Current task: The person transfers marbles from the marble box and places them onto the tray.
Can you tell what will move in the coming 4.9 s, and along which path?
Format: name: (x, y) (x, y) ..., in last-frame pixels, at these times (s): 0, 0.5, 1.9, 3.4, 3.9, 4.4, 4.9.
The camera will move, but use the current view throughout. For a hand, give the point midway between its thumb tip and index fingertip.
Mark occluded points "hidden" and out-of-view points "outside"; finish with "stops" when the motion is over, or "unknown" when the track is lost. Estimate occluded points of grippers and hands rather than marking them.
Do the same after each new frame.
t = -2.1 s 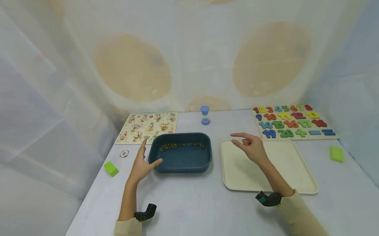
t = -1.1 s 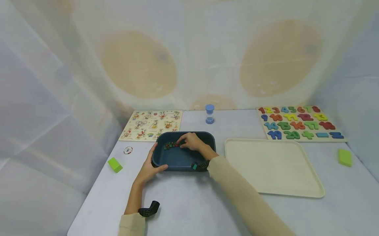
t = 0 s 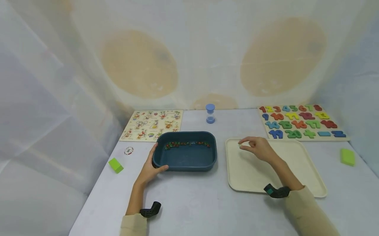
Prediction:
green glass marble: (240, 146) hidden (245, 183) stops
orange glass marble: hidden hidden (183, 142) (234, 179) stops
red glass marble: hidden hidden hidden hidden hidden (177, 141) (247, 148)
right hand: (239, 146) (245, 145) (186, 141) (190, 132) (179, 144) (181, 141) (249, 148)

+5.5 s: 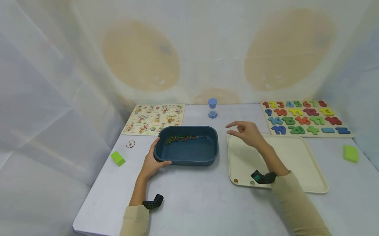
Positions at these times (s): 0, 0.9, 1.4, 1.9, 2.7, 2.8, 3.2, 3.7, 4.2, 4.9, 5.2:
red glass marble: (250, 151) (253, 170) stops
amber glass marble: hidden (182, 140) (203, 129) (257, 145) (246, 146) stops
red-orange glass marble: hidden hidden hidden hidden hidden hidden (183, 140) (209, 131) (257, 147) (243, 176) (243, 176)
right hand: (227, 130) (183, 140) (207, 130) (259, 144) (188, 132) (185, 134) (184, 140) (212, 132) (257, 147) (212, 129) (185, 131)

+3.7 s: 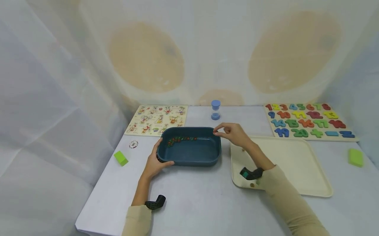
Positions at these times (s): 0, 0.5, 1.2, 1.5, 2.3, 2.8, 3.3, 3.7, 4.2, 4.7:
red-orange glass marble: (214, 132) (261, 149) (249, 179) stops
orange glass marble: hidden hidden hidden hidden (188, 139) (221, 129) (268, 152) stops
right hand: (215, 133) (260, 149) (215, 130) (188, 132) (188, 139) (219, 132) (267, 152) (255, 141) (197, 133) (191, 139)

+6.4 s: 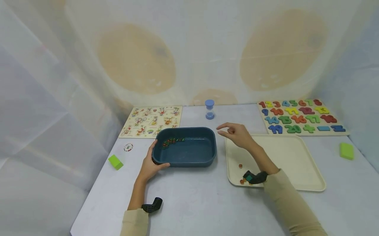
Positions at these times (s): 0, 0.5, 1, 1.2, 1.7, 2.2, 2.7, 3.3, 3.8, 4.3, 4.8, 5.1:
red glass marble: (252, 161) (240, 177) stops
green glass marble: hidden hidden (182, 140) (181, 137) (228, 137) (259, 150) (250, 161) (235, 178) stops
green glass marble: hidden hidden hidden hidden hidden hidden hidden hidden (179, 139) (200, 129) (254, 146) (255, 154)
right hand: (219, 131) (182, 135) (183, 140) (183, 137) (229, 137) (260, 151) (227, 133) (179, 136) (180, 140) (204, 132) (258, 147) (257, 143)

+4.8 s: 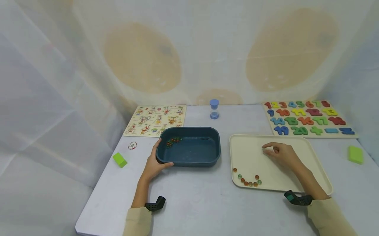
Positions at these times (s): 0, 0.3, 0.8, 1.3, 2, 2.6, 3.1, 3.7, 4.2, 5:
green glass marble: (263, 149) (259, 184) stops
green glass marble: hidden hidden hidden (180, 138) (186, 134) (261, 150) (254, 161) (243, 177) stops
green glass marble: hidden hidden hidden hidden hidden hidden hidden hidden (189, 138) (255, 141)
right hand: (263, 149) (262, 144) (203, 130) (180, 137) (188, 135) (261, 150) (247, 141) (187, 133) (189, 139) (256, 142)

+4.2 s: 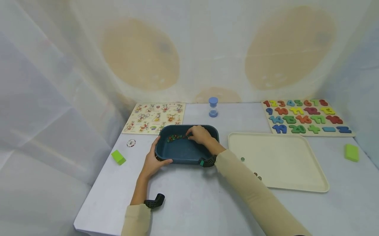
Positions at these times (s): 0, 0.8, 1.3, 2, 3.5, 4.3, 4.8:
green glass marble: (188, 136) (254, 139) (256, 144) (260, 150) (260, 150) hidden hidden
amber glass marble: hidden hidden hidden hidden (264, 149) (254, 154) (254, 154)
right hand: (187, 137) (254, 140) (250, 137) (187, 133) (264, 148) (191, 132) (182, 137)

